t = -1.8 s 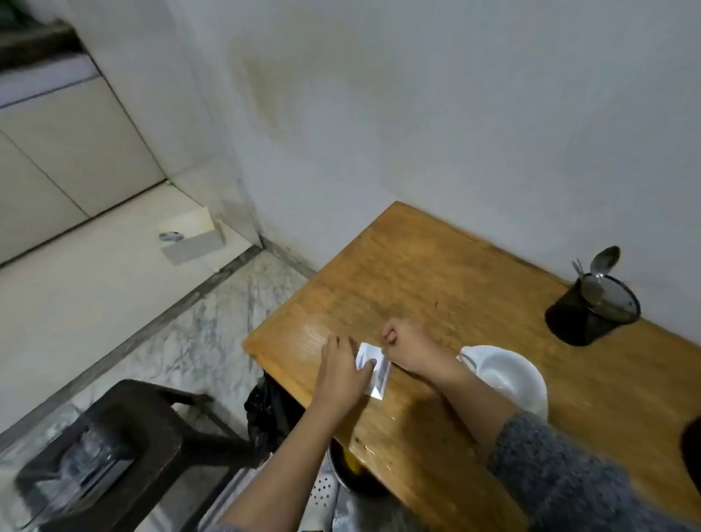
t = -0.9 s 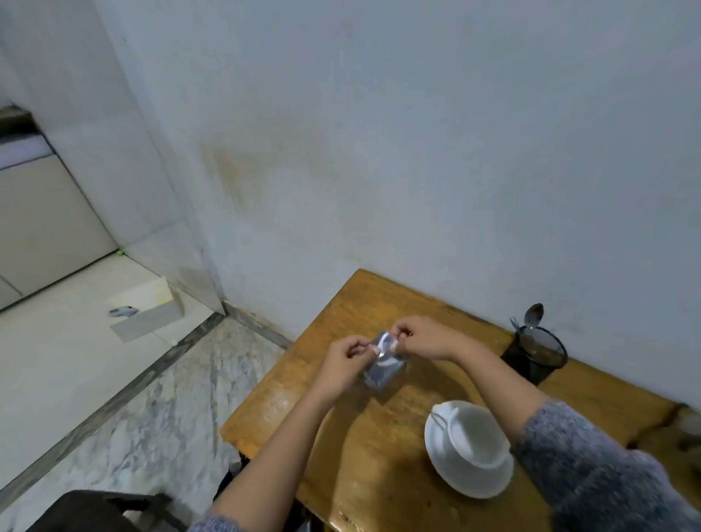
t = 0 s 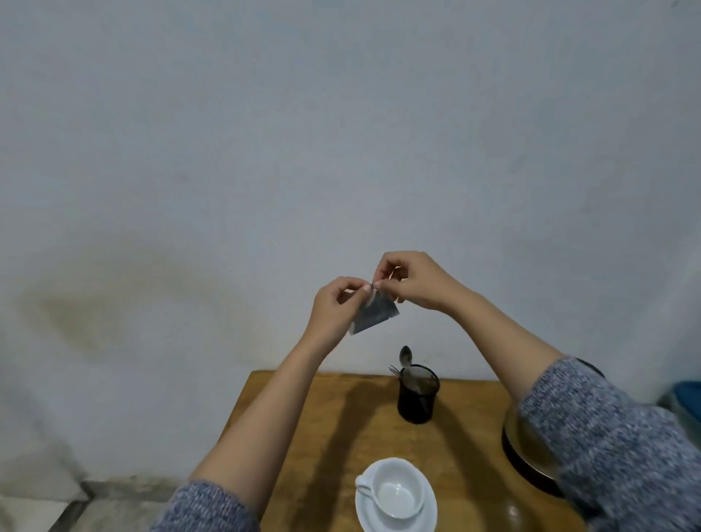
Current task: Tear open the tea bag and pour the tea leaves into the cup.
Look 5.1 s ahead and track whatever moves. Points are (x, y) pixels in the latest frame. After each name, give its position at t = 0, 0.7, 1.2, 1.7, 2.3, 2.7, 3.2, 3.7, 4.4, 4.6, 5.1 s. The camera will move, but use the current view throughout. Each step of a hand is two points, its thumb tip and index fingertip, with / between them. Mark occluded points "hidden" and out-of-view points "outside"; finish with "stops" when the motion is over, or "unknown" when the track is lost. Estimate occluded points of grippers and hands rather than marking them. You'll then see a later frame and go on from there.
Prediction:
silver foil tea sachet: (373, 310) (362, 308) (304, 314) (231, 352) (213, 422) (339, 388) (421, 419) (415, 476) (401, 468) (400, 472) (392, 472)
narrow foil strip: hidden hidden (315, 305) (289, 440) outside stops
left hand: (368, 287)/(373, 288) (355, 280)/(365, 290) (293, 290)/(305, 293) (213, 334)/(218, 332) (195, 403)/(203, 401) (329, 369)/(334, 367) (407, 411)/(406, 408) (402, 456)/(411, 457) (392, 469)/(387, 474) (390, 471)/(384, 475) (383, 462)/(383, 463)
right hand: (379, 284)/(377, 286) (365, 287)/(357, 291) (334, 315)/(332, 323) (293, 420)/(286, 424) (276, 523)/(275, 510) (321, 411)/(326, 398) (428, 423)/(427, 423) (423, 467)/(423, 471) (403, 471)/(409, 468) (411, 466)/(417, 478) (402, 473)/(409, 474)

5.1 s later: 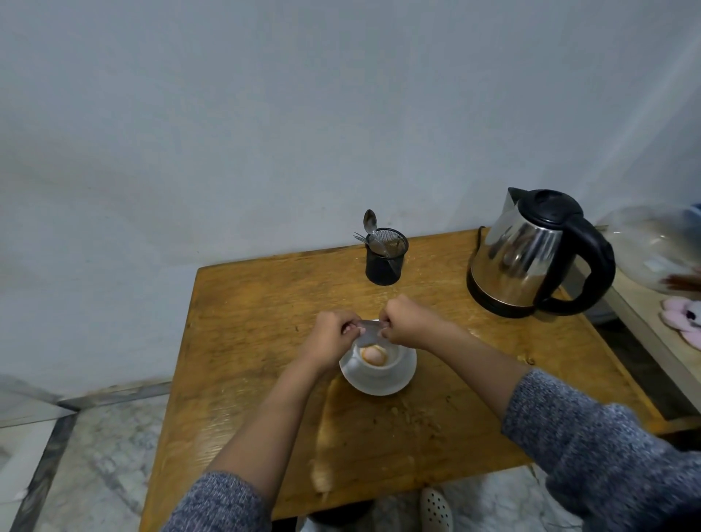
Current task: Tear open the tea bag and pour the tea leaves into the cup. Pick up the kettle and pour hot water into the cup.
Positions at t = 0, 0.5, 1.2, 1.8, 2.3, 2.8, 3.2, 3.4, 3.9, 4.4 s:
silver foil tea sachet: (372, 335) (376, 331) (339, 328) (272, 422) (280, 430) (271, 426) stops
steel electric kettle with black handle: (528, 255) (528, 255) (528, 255) (528, 255) (528, 255) (528, 255) (528, 255) (520, 257) (515, 254) (484, 249)
left hand: (361, 328)/(362, 329) (367, 325)/(368, 324) (329, 328)/(335, 329) (257, 425)/(249, 437) (271, 440)/(266, 413) (318, 356)/(315, 338) (351, 337)/(365, 342) (351, 341)/(365, 342) (352, 338)/(369, 340) (349, 340)/(361, 345)
right hand: (382, 333)/(391, 334) (388, 332)/(399, 337) (358, 326)/(353, 329) (292, 407)/(283, 401) (290, 428)/(279, 408) (394, 302)/(386, 284) (627, 224)/(623, 216) (622, 236)/(587, 249) (619, 233)/(586, 250) (562, 175)/(567, 207)

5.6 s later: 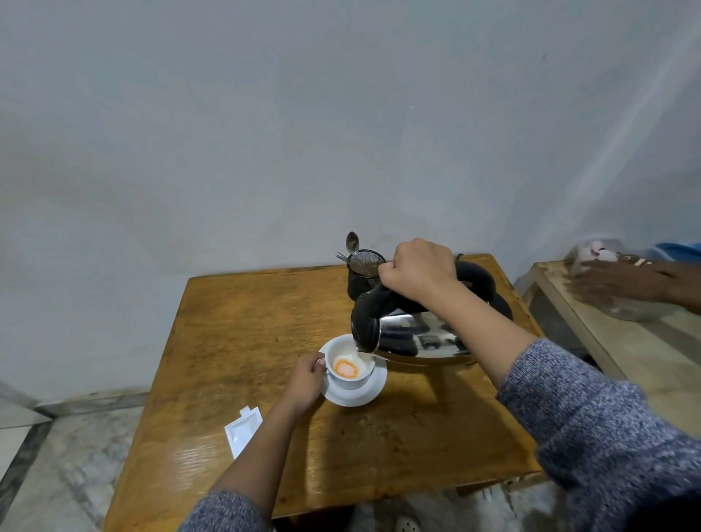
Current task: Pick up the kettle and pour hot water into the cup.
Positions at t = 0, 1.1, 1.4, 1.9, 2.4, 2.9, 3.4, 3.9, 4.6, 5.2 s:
right hand: (392, 262)/(404, 269) (380, 268)/(391, 276) (377, 268)/(391, 278) (373, 267)/(388, 280) (373, 262)/(386, 272) (374, 265)/(387, 278) (371, 264)/(383, 272) (370, 264)/(382, 273) (372, 262)/(383, 270) (367, 265)/(377, 272)

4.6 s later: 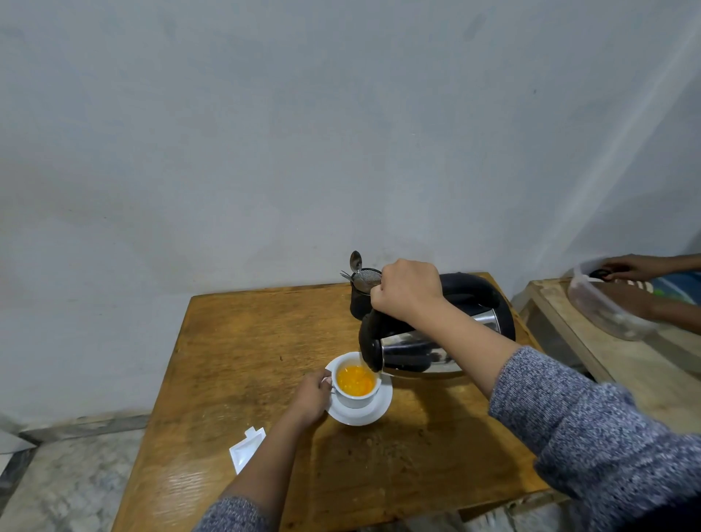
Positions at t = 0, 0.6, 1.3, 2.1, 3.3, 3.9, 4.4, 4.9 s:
steel electric kettle with black handle: (427, 336) (423, 338) (425, 334) (423, 333) (422, 329) (420, 327) (437, 350) (481, 302)
right hand: (381, 281)/(391, 288) (376, 284)/(386, 290) (377, 285)/(388, 293) (373, 282)/(383, 289) (370, 278)/(381, 285) (366, 279)/(380, 290) (423, 276)/(437, 289) (551, 252)/(537, 269)

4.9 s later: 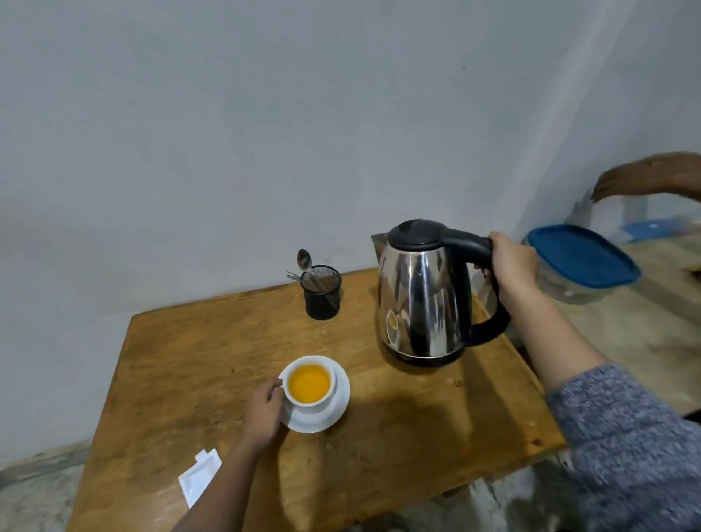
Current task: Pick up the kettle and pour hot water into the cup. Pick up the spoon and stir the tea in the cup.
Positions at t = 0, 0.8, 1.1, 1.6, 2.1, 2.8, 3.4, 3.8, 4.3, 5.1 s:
steel electric kettle with black handle: (425, 293) (447, 278) stops
metal spoon: (310, 271) (310, 271) (310, 271) (310, 271) (310, 271) (310, 271) (310, 271) (310, 271) (310, 269) (295, 304)
right hand: (486, 236)/(478, 253) (516, 263)/(500, 274) (522, 264)/(508, 273) (513, 272)/(504, 287) (519, 270)/(509, 284) (517, 273)/(508, 286) (461, 230)/(446, 236) (337, 276)/(331, 283) (323, 288)/(327, 286) (318, 286)/(316, 291)

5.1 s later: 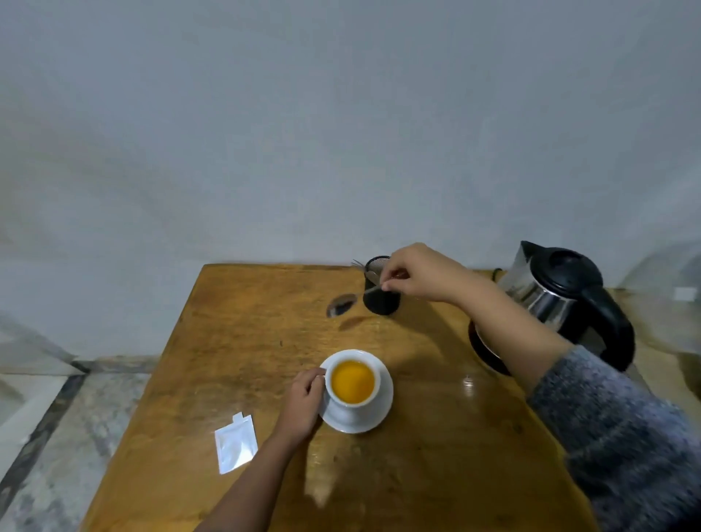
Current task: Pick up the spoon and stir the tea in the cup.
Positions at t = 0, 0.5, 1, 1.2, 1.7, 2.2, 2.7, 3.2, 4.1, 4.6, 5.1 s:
metal spoon: (356, 298) (365, 369) (357, 378) (358, 388) (352, 369) (343, 376) (354, 387) (352, 371) (346, 386) (354, 377) (352, 371)
right hand: (385, 285)/(381, 289) (377, 352)/(370, 357) (363, 368)/(363, 376) (361, 369)/(358, 379) (353, 353)/(352, 358) (346, 361)/(346, 368) (352, 363)/(351, 369) (356, 356)/(354, 361) (351, 364)/(352, 371) (358, 360)/(358, 367) (355, 355)/(357, 362)

